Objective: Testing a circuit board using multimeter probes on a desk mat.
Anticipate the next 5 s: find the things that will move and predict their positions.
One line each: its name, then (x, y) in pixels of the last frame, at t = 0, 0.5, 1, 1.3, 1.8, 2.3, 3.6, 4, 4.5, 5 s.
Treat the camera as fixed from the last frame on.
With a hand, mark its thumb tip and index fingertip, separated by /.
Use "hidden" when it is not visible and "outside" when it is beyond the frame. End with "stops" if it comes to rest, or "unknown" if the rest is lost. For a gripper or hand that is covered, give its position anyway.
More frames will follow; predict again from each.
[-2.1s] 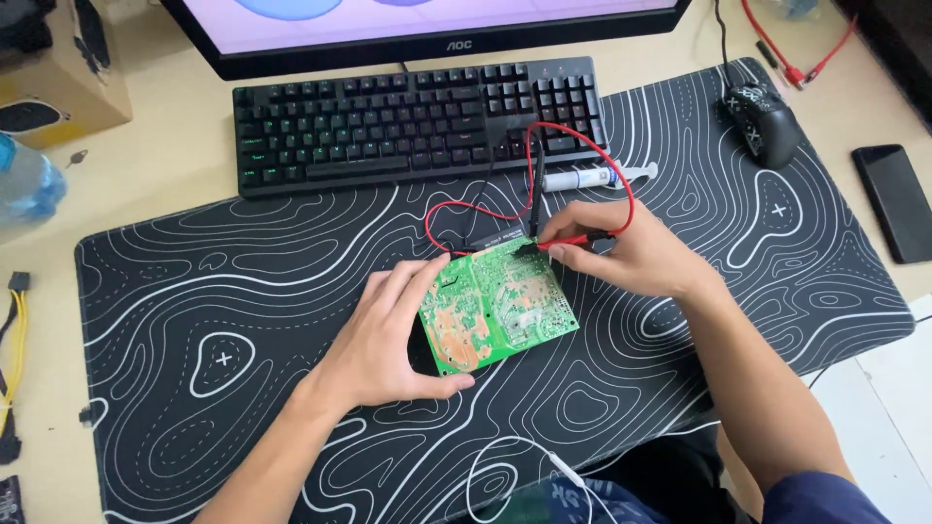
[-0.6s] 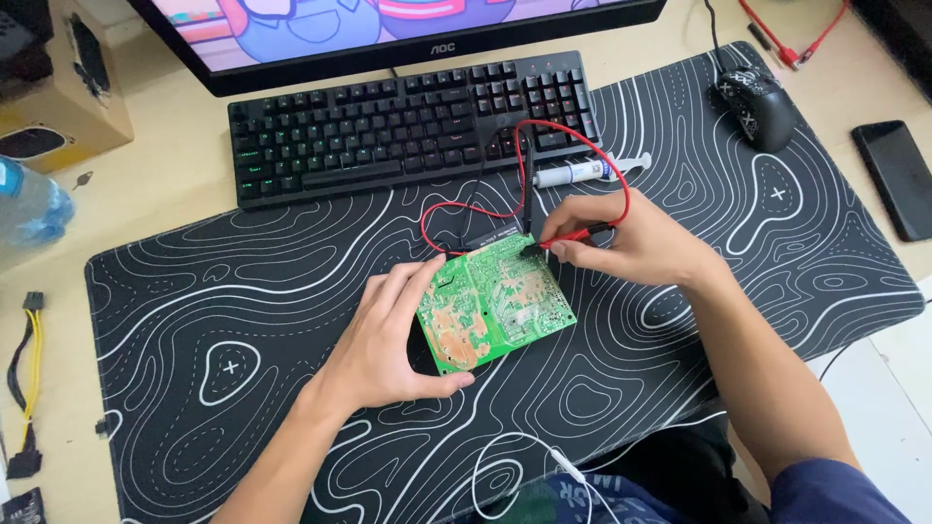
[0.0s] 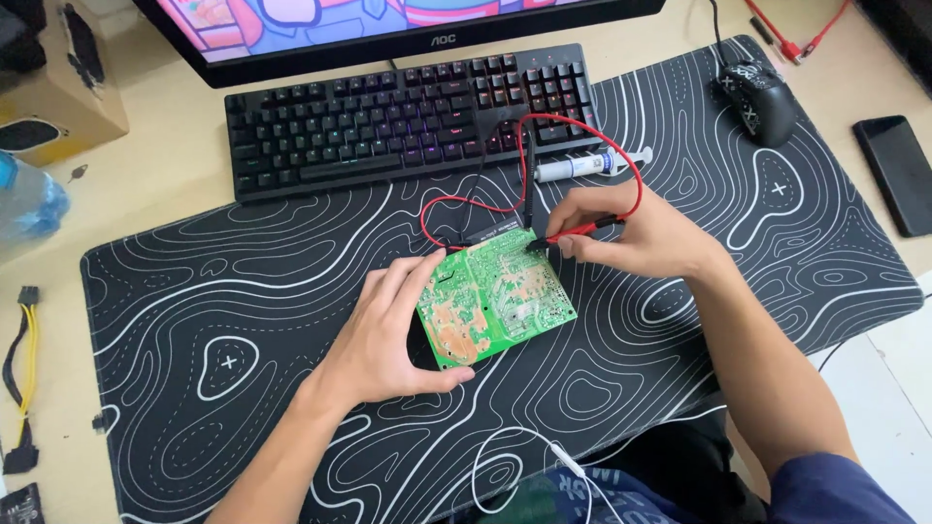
red multimeter probe: (581, 230) (584, 229) (575, 237) (579, 233) (583, 231) (575, 240) (575, 230) (565, 233) (558, 234) (542, 245)
right hand: (558, 247)/(542, 238) (564, 244)/(546, 234) (553, 250)/(537, 245) (561, 248)/(543, 241) (565, 245)/(547, 239) (555, 255)/(537, 252) (555, 240)/(541, 234) (543, 247)/(531, 239) (547, 242)/(536, 238) (520, 253)/(513, 245)

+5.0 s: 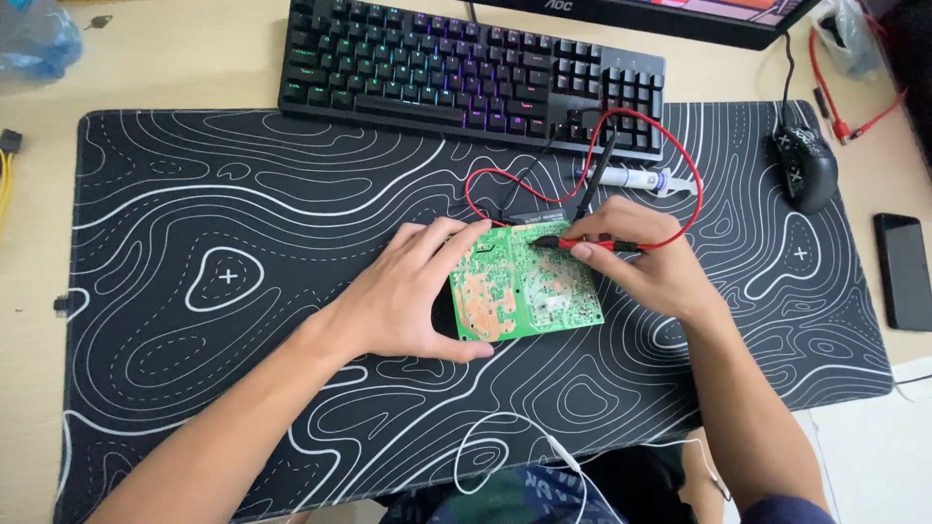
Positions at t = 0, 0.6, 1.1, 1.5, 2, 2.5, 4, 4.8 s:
red multimeter probe: (594, 246) (583, 254) (571, 270) (530, 282) (537, 283) (535, 281) (548, 273) (550, 272)
right hand: (571, 247)/(563, 238) (560, 253)/(552, 242) (540, 274)/(536, 262) (516, 289)/(520, 276) (512, 290)/(497, 275) (513, 293)/(498, 276) (525, 281)/(514, 269) (528, 275)/(517, 268)

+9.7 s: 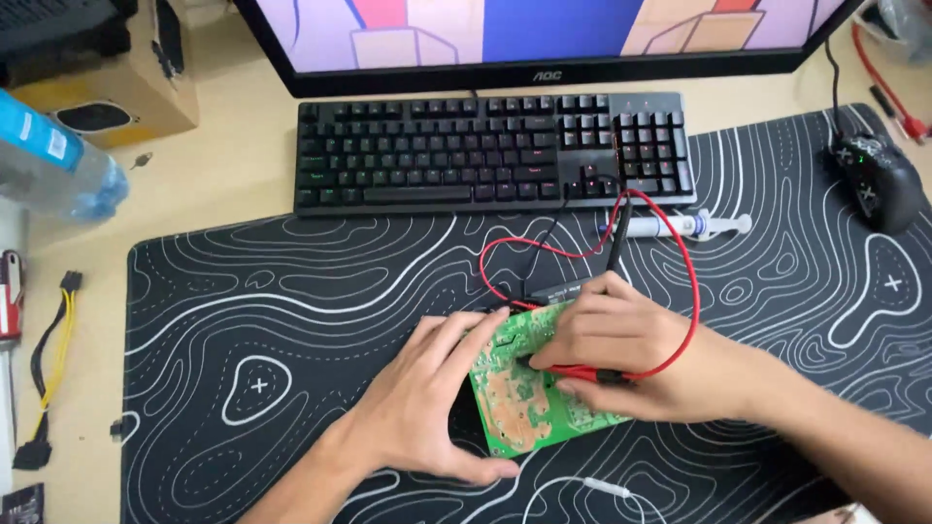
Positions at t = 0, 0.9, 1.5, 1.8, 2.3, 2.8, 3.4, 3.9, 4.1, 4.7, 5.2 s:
red multimeter probe: (578, 373) (562, 385) (558, 374) (558, 384) (558, 378) (565, 378) (578, 373) (590, 361) (595, 358) (635, 349) (638, 351)
left hand: (515, 478)/(503, 311) (466, 357)/(459, 376) (465, 352)/(466, 368) (466, 354)/(465, 370) (466, 352)/(465, 368) (464, 351)/(463, 367) (466, 351)/(467, 367) (464, 351)/(465, 365) (463, 350)/(466, 364) (465, 353)/(467, 373) (496, 364)/(490, 397)
right hand: (555, 391)/(534, 371) (540, 400)/(520, 380) (540, 387)/(513, 366) (539, 395)/(509, 376) (541, 388)/(515, 371) (543, 390)/(524, 375) (556, 384)/(532, 371) (572, 369)/(547, 357) (575, 369)/(549, 357) (608, 368)/(593, 342) (612, 354)/(602, 344)

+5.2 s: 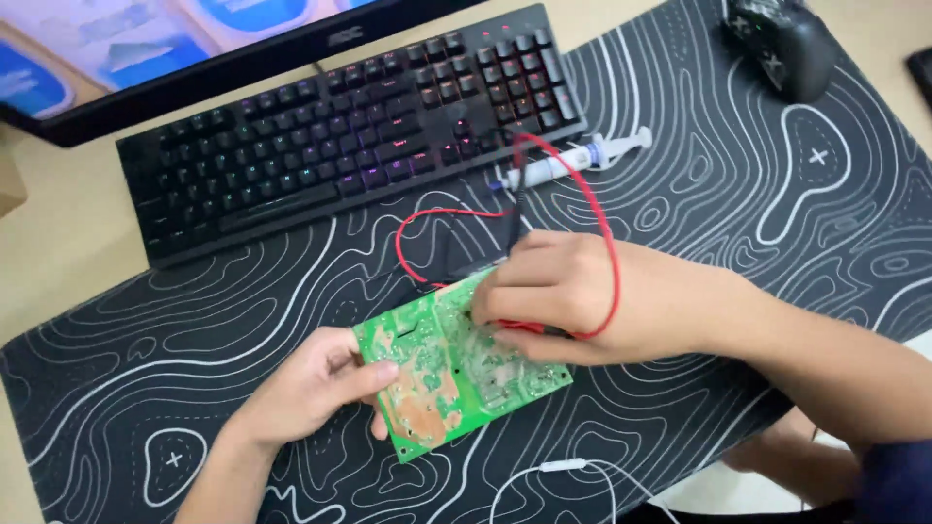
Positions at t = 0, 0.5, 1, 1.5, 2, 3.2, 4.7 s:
red multimeter probe: (524, 326) (503, 337) (511, 342) (495, 367) (472, 370) (480, 368) (482, 371)
right hand: (495, 339)/(488, 328) (480, 351)/(458, 333) (483, 359)/(463, 339) (464, 385)/(445, 365) (443, 382)/(426, 366) stops

